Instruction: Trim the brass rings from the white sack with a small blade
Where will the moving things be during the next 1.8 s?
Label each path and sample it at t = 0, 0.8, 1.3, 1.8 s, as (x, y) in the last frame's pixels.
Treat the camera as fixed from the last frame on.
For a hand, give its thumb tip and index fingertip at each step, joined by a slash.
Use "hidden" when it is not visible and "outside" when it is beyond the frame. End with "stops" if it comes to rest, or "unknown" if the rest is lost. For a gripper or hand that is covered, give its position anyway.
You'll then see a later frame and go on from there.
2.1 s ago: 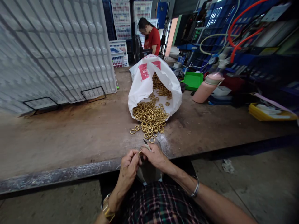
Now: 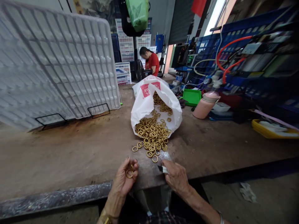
brass ring: (135, 149) (136, 149) (150, 168) (150, 174)
left hand: (132, 158)/(131, 161) (136, 149)/(134, 150) (150, 166)/(146, 170) (150, 174)/(147, 177)
right hand: (171, 171)/(163, 166) (170, 172)/(162, 167) (163, 166)/(159, 164) (151, 170)/(154, 179)

